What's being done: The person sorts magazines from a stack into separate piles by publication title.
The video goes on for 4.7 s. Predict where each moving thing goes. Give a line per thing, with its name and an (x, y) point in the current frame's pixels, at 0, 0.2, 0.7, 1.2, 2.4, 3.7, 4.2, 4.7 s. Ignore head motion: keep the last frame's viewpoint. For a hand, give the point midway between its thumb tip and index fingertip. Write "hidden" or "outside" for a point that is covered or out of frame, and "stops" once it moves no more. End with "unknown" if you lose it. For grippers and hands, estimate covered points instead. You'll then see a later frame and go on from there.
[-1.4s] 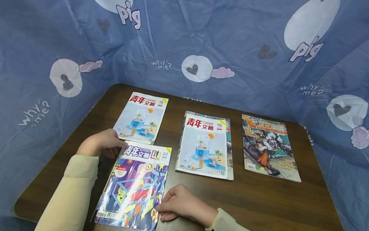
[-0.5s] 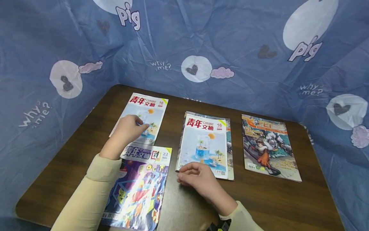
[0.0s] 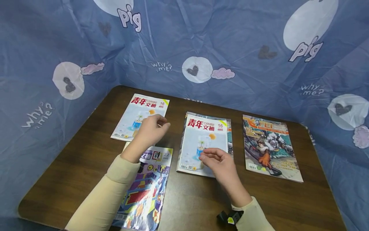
left hand: (167, 123) (174, 122) (184, 126) (185, 130) (183, 136) (187, 135) (186, 132) (185, 129)
right hand: (199, 152) (206, 147) (219, 141) (226, 141) (224, 144) stops

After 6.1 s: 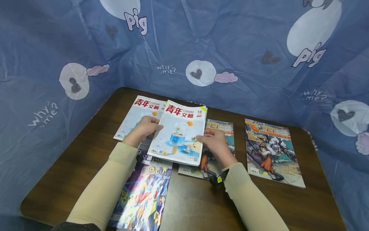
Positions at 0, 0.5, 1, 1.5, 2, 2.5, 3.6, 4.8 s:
white magazine with blue popsicle cover: (179, 132) (168, 125) (159, 122) (154, 120) stops
left hand: (162, 125) (151, 121) (143, 117) (138, 115) (136, 116) (135, 116) (158, 113) (181, 129)
right hand: (197, 133) (185, 126) (176, 124) (171, 122) (169, 123) (169, 123) (184, 119) (230, 138)

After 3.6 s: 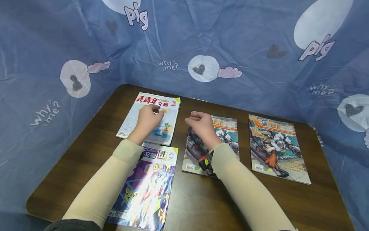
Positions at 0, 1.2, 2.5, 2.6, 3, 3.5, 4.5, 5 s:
left hand: (161, 110) (183, 126) (184, 131) (185, 131) (186, 131) (187, 131) (190, 137) (193, 135)
right hand: (186, 116) (234, 135) (241, 141) (240, 141) (238, 140) (237, 141) stops

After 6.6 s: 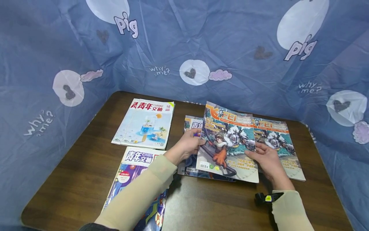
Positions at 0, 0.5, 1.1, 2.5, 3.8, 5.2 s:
comic magazine with orange title: (228, 142) (245, 144) (263, 146) (276, 148) (273, 147) (271, 148)
left hand: (202, 134) (217, 135) (234, 139) unknown
right hand: (245, 144) (261, 147) (278, 149) (289, 149) (289, 142) (258, 137)

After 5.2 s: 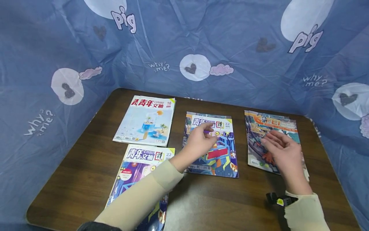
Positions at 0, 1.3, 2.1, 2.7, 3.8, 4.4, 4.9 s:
left hand: (212, 130) (185, 132) (186, 129) (188, 122) (193, 122) stops
right hand: (261, 133) (242, 138) (235, 143) (232, 150) (231, 158) stops

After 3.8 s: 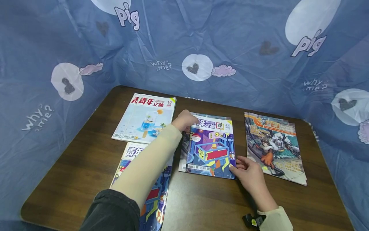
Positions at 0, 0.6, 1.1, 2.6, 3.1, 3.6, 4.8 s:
purple illustrated magazine: (211, 146) (212, 145) (212, 144) (189, 156) (174, 167) (159, 182) (149, 186)
left hand: (193, 122) (192, 124) (193, 123) (172, 129) (155, 136) (147, 148) (139, 151)
right hand: (230, 159) (230, 159) (230, 159) (207, 175) (191, 187) (178, 200) (169, 206)

